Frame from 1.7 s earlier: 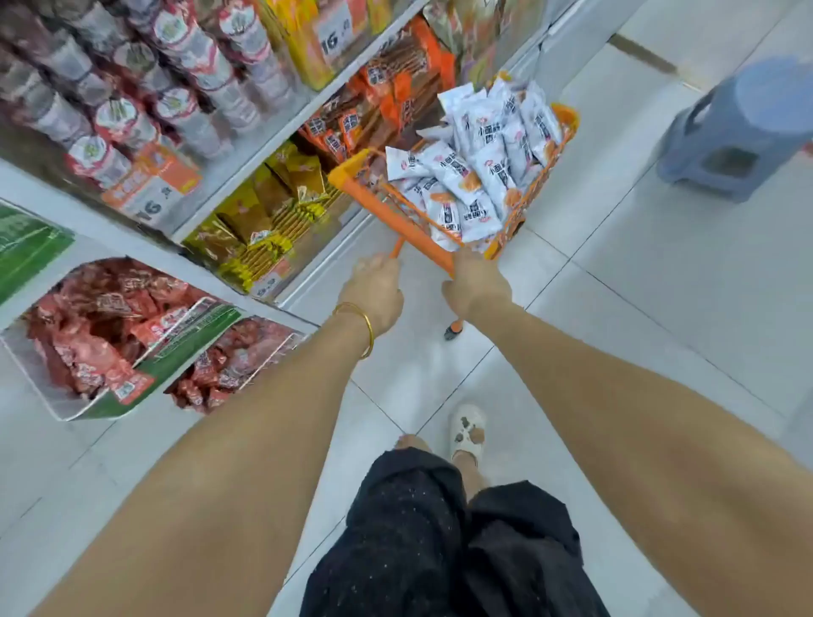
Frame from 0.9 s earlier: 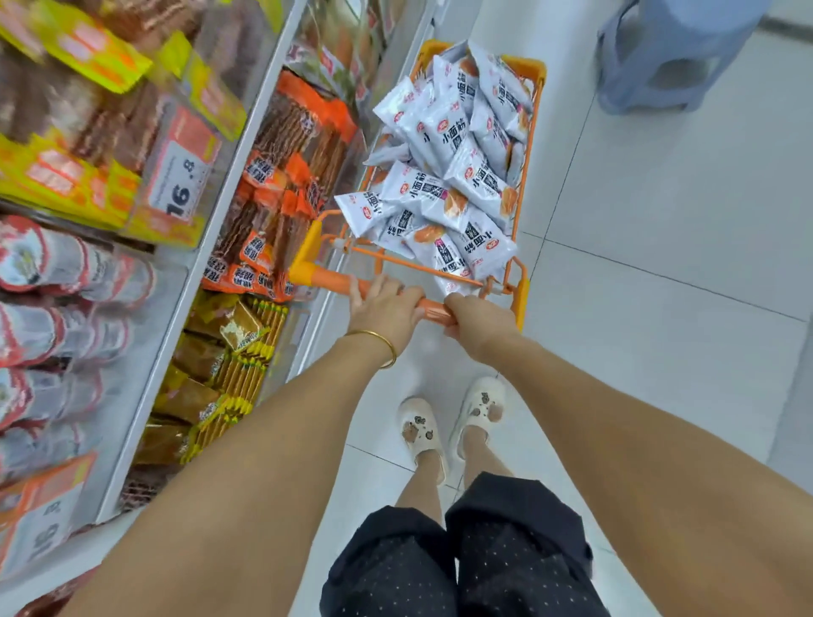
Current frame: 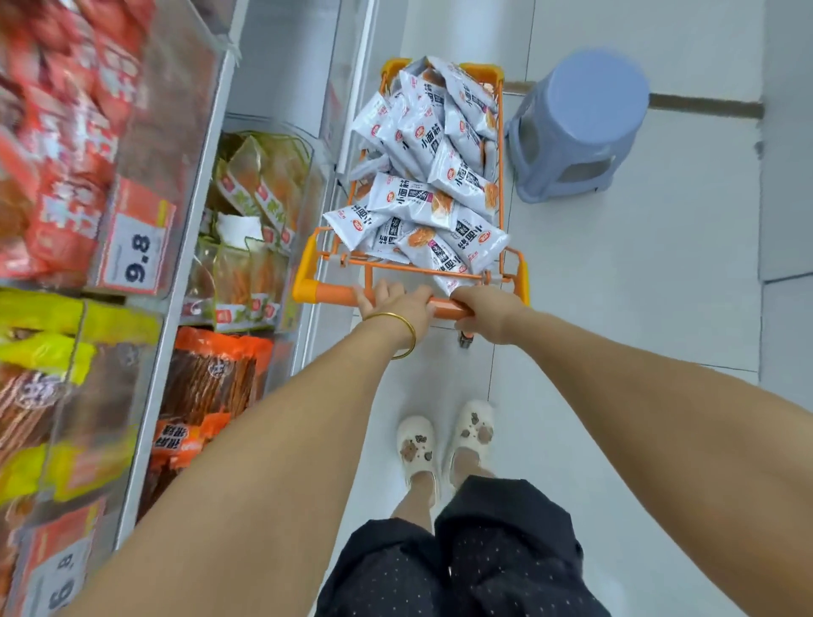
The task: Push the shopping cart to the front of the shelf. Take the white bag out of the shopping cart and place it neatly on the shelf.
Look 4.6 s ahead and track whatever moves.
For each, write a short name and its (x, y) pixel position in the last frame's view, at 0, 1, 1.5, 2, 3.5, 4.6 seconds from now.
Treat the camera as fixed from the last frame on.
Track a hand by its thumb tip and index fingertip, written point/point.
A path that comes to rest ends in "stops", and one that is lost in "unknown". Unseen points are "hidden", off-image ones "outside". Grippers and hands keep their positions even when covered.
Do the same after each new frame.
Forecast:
orange shopping cart: (426, 191) (432, 31) (432, 14) (439, 44) (449, 127) (436, 129)
left hand: (426, 300)/(425, 300) (450, 63)/(452, 76) (450, 31)/(453, 35) (432, 18)/(422, 28) (405, 39)/(390, 72) (369, 26)/(354, 31)
right hand: (454, 320)/(456, 314) (476, 84)/(473, 81) outside outside (413, 30)/(410, 27) (364, 1)/(358, 13)

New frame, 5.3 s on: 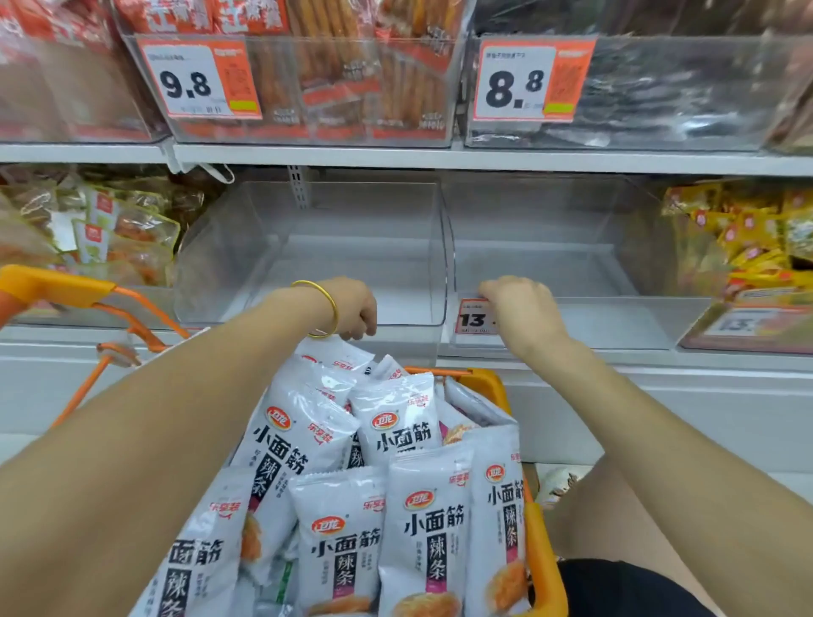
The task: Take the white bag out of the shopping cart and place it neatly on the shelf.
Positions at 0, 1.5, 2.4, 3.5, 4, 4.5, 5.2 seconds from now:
clear plastic bin with 13.5 price tag: (565, 261) (569, 278) stops
white snack bag: (480, 402) (480, 402) (476, 403) (468, 240) (463, 229) (465, 220) (465, 220)
white snack bag: (498, 519) (498, 519) (498, 519) (498, 519) (498, 519) (498, 519) (503, 302)
left hand: (358, 328)/(371, 335) (350, 327)/(365, 334) (408, 295)/(420, 292) (455, 257)/(447, 240) (459, 259)/(454, 237) (458, 357)/(453, 360) (494, 259)/(484, 262)
right hand: (508, 305)/(488, 296) (478, 329)/(466, 331) (456, 396)/(482, 401) (466, 247)/(466, 244) (463, 245)/(483, 240) (466, 402)/(472, 397) (498, 312)/(492, 311)

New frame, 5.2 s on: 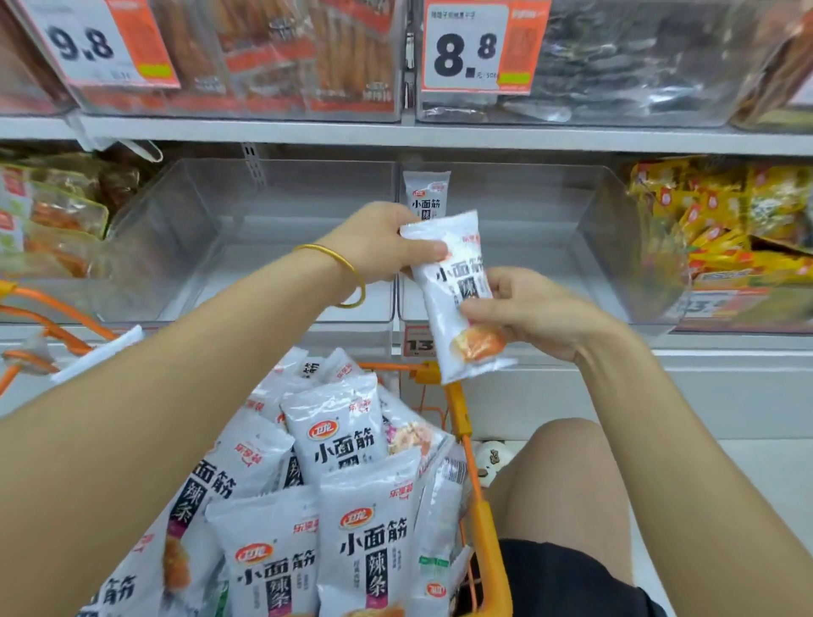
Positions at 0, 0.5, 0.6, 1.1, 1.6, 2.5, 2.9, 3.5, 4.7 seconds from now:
white snack bag: (457, 295) (449, 226) (437, 233) (428, 219) (423, 215) (423, 215) (423, 215) hidden hidden
white snack bag: hidden hidden hidden hidden (294, 367) (457, 228) (431, 227) (425, 220) (421, 187)
white snack bag: (394, 417) (394, 417) (394, 417) (394, 417) (394, 417) (394, 417) (394, 417) (394, 417) (437, 242)
left hand: (447, 249)/(435, 253) (418, 252)/(414, 222) (412, 257)/(408, 228) (414, 257)/(409, 231) (398, 342)/(375, 359) (422, 256)/(407, 212) (415, 266)/(406, 229) (410, 268)/(405, 229) (421, 279)/(413, 222)
right hand: (449, 309)/(446, 305) (436, 249)/(444, 232) (425, 249)/(435, 235) (417, 238)/(447, 220) (404, 276)/(411, 281) (444, 253)/(452, 238) (427, 240)/(441, 225) (428, 243)/(461, 222) (437, 251)/(438, 244)

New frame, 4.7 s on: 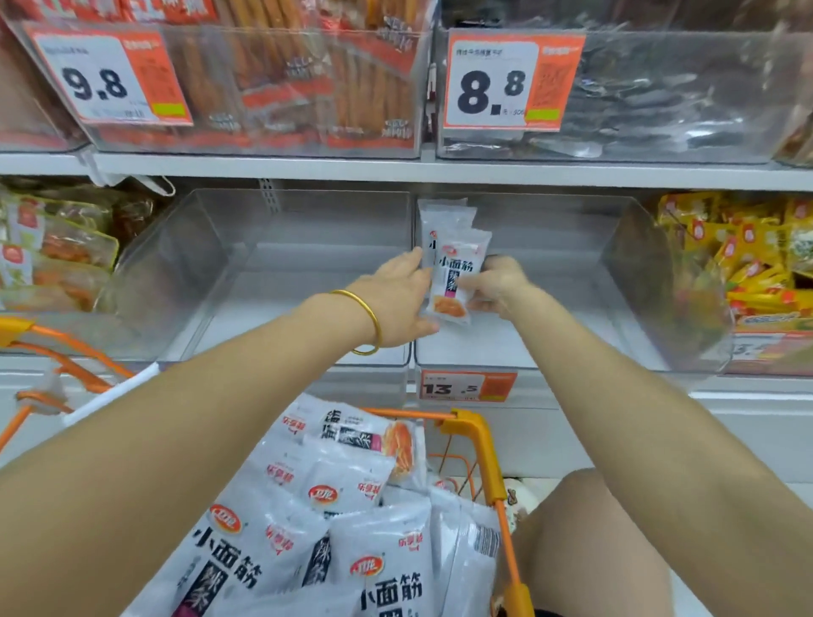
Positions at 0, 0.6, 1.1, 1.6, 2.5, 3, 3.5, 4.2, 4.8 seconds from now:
white snack bag: (362, 439) (362, 439) (362, 439) (359, 435) (490, 275) (448, 282) (446, 279) (445, 287) (445, 287)
white snack bag: hidden hidden (297, 423) (297, 423) (297, 423) (297, 423) (297, 423) (288, 425) (366, 350)
left hand: (440, 320)/(431, 257) (434, 331)/(429, 260) (367, 372)/(369, 351) (353, 385)/(347, 384) (439, 254)/(426, 237) (432, 316)/(418, 264) (433, 316)/(420, 265) (323, 389)/(325, 384) (373, 256)/(370, 242)
right hand: (455, 285)/(455, 276) (439, 278)/(476, 264) (375, 402)/(374, 379) (374, 439)/(375, 420) (487, 261)/(484, 277) (450, 284)/(458, 275) (429, 275)/(459, 270) (398, 333)/(400, 325) (361, 367)/(360, 341)

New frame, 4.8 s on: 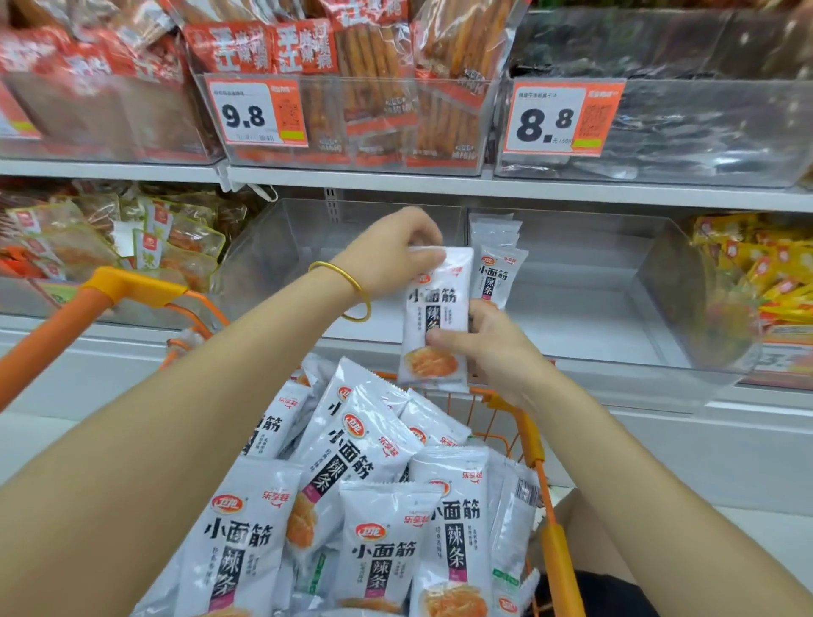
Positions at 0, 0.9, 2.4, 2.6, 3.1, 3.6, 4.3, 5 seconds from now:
white snack bag: (436, 318) (487, 290) (494, 294) (494, 294) (494, 294) (494, 294) (494, 294) hidden
white snack bag: (514, 515) (514, 515) (508, 532) (510, 519) (496, 415) (487, 342) (552, 258) (491, 295)
left hand: (443, 249)/(440, 239) (480, 304)/(477, 260) (460, 383)/(461, 382) (475, 386)/(469, 391) (476, 375)/(463, 387) (484, 307)/(483, 320) (493, 243)/(485, 225) (483, 313)/(479, 259)
right hand: (426, 337)/(426, 317) (484, 310)/(504, 293) (490, 488)/(509, 459) (495, 473)/(519, 453) (476, 377)/(487, 376) (518, 363)/(522, 352) (537, 289)/(544, 270) (483, 322)/(498, 310)

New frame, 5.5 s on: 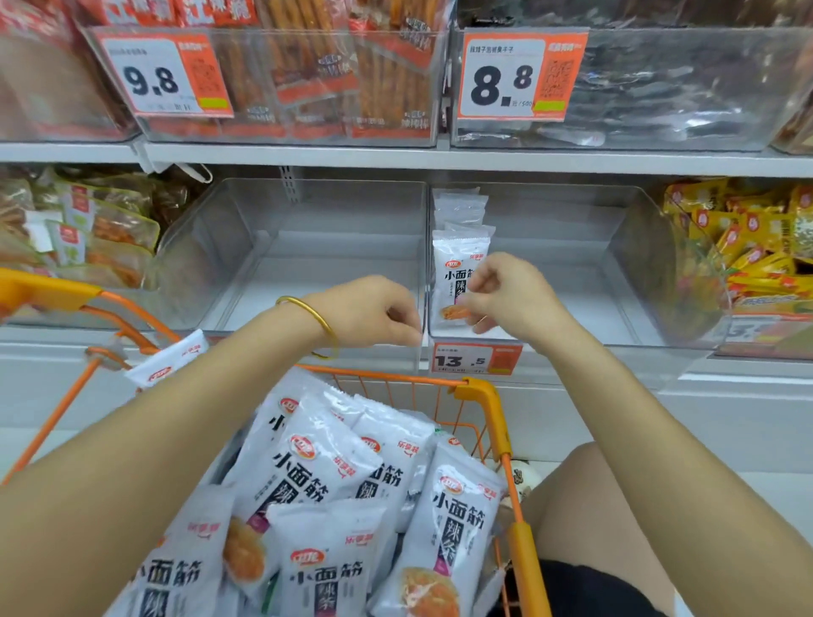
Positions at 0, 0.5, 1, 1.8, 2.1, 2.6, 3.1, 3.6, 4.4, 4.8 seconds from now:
white snack bag: (387, 458) (415, 442) (491, 251) (457, 290) (459, 294) (468, 315) (468, 315) hidden hidden hidden
white snack bag: (445, 537) (445, 537) (445, 537) (445, 537) (445, 537) (443, 529) (471, 361) (462, 295) (452, 302) (452, 302)
left hand: (422, 335)/(417, 329) (425, 350)/(417, 353) (450, 315)/(440, 247) (436, 330)/(439, 255) (433, 320)/(433, 254) (437, 366)/(444, 356) (471, 322)/(464, 319) (439, 319)/(432, 258) (383, 395)/(374, 387) (355, 381)/(354, 384)
right hand: (464, 298)/(475, 289) (421, 378)/(407, 390) (477, 284)/(483, 254) (452, 315)/(468, 300) (462, 308)/(490, 288) (445, 482)/(450, 431) (482, 315)/(486, 313) (467, 310)/(475, 299) (451, 289)/(469, 279) (385, 349)/(385, 371)

